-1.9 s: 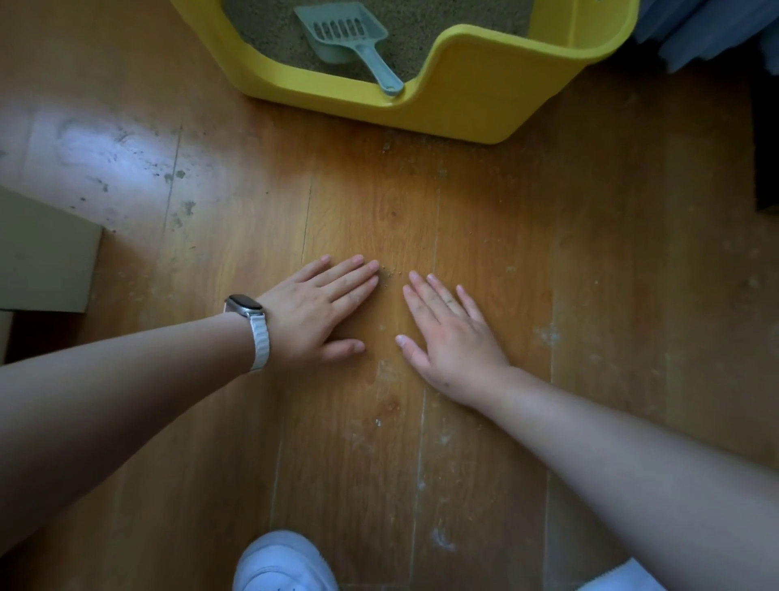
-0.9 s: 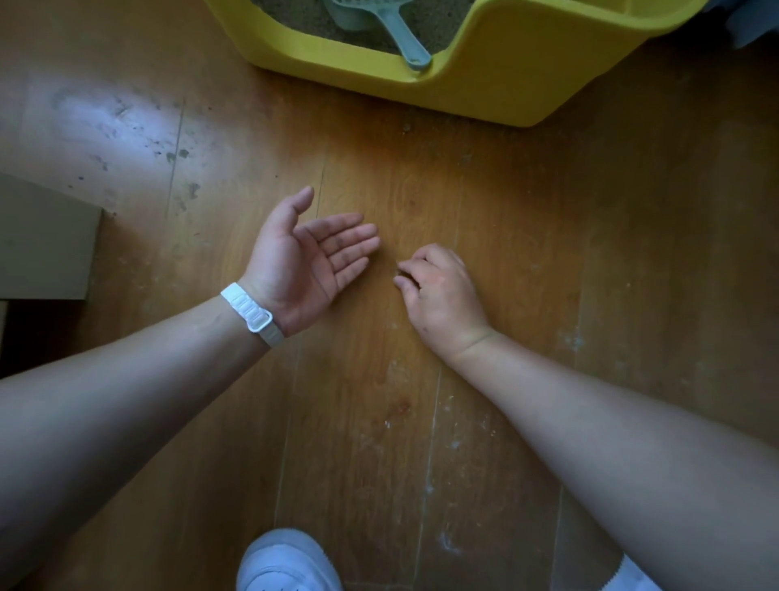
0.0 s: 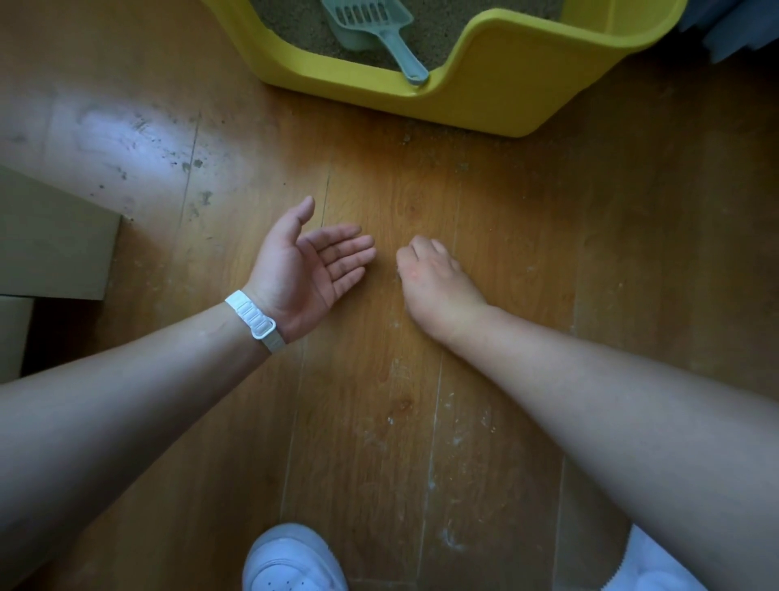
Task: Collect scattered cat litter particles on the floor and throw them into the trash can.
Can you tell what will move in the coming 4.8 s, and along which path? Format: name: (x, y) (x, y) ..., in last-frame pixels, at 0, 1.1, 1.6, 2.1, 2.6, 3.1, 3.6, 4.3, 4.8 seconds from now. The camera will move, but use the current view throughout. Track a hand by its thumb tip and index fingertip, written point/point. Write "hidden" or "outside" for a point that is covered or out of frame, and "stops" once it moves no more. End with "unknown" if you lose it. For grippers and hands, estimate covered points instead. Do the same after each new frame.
left hand: (314, 203)/(363, 233) (321, 207)/(385, 226) (295, 206)/(359, 216) (307, 221)/(368, 238) (318, 219)/(379, 238) (306, 216)/(365, 237) (304, 213)/(377, 244) (307, 209)/(371, 237) (313, 208)/(376, 235)
right hand: (414, 262)/(400, 257) (315, 265)/(318, 265) (421, 268)/(420, 270) (409, 277)/(417, 270) (410, 270)/(411, 272) (383, 260)/(383, 267) (356, 252)/(352, 255) (413, 277)/(417, 273) (413, 267)/(415, 270)

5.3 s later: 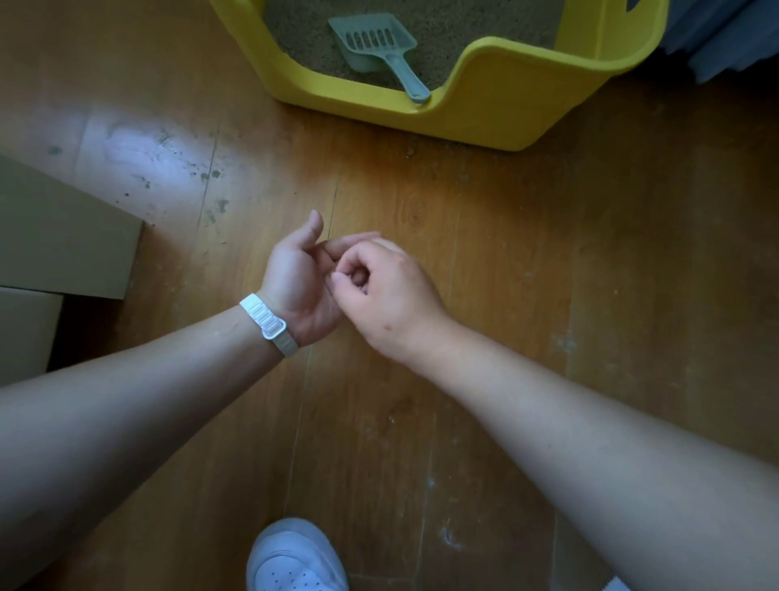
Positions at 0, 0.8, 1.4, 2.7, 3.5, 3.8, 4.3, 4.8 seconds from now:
bunch of small grey cat litter particles: (373, 273) (322, 269) (330, 270) (328, 264) (326, 267) (328, 266) (326, 268) (329, 257)
left hand: (324, 217)/(384, 247) (301, 212)/(363, 238) (317, 212)/(375, 235) (316, 205)/(383, 229) (318, 211)/(379, 232) (318, 211)/(380, 233) (317, 213)/(379, 234) (334, 209)/(381, 212)
right hand: (336, 274)/(340, 278) (403, 275)/(407, 267) (399, 266)/(405, 270) (369, 238)/(367, 246) (405, 275)/(412, 273) (409, 270)/(412, 275) (406, 260)/(407, 268) (322, 238)/(324, 242)

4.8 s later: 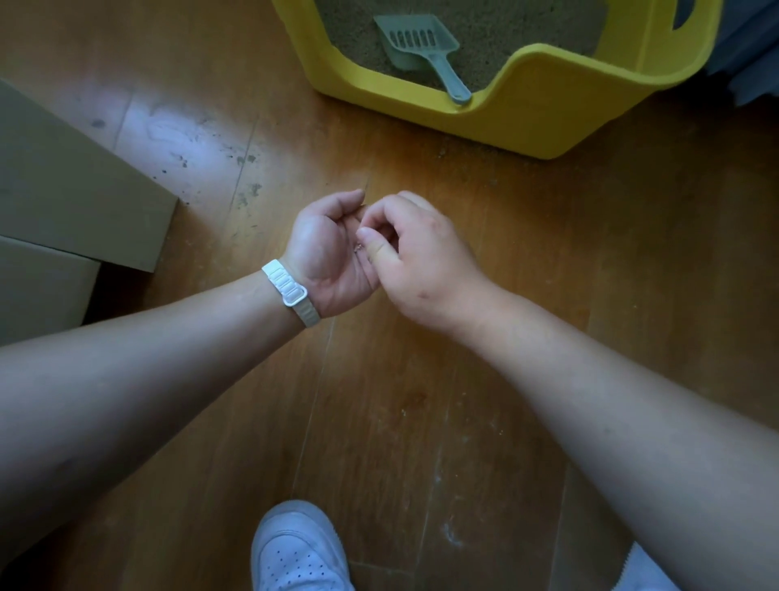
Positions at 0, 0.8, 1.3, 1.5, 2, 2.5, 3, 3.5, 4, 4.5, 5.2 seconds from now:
bunch of small grey cat litter particles: (358, 247) (348, 256) (352, 257) (355, 257) (363, 272) (332, 270) (341, 269) (345, 265) (353, 268) (332, 275) (353, 270)
left hand: (371, 200)/(415, 207) (359, 219)/(404, 227) (365, 221)/(410, 230) (368, 219)/(411, 230) (383, 235)/(421, 249) (348, 233)/(393, 245) (356, 233)/(398, 245) (361, 229)/(403, 239) (370, 230)/(411, 242) (349, 240)/(394, 249) (371, 238)/(412, 249)
right hand: (361, 227)/(361, 231) (451, 280)/(454, 278) (436, 268)/(439, 272) (436, 267)/(440, 271) (375, 268)/(376, 273) (421, 245)/(424, 247) (426, 266)/(430, 262) (430, 265)/(431, 270) (379, 254)/(379, 257) (418, 270)/(417, 270) (455, 268)/(459, 266)

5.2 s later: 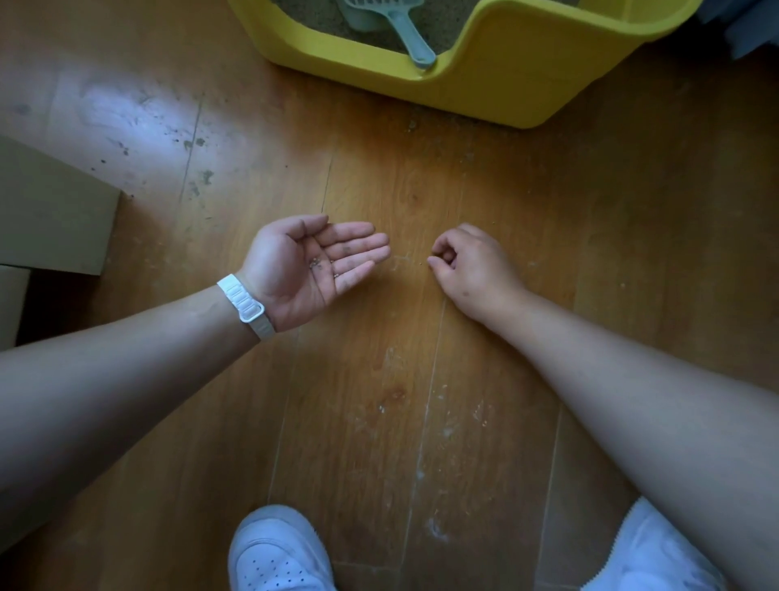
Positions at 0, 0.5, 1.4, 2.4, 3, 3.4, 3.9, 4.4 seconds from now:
bunch of small grey cat litter particles: (315, 263) (313, 261) (303, 257) outside hidden hidden hidden hidden
left hand: (333, 226)/(379, 236) (328, 222)/(373, 231) (312, 205)/(367, 221) outside unknown
right hand: (430, 253)/(435, 250) (438, 249)/(440, 260) (332, 244)/(333, 243) unknown

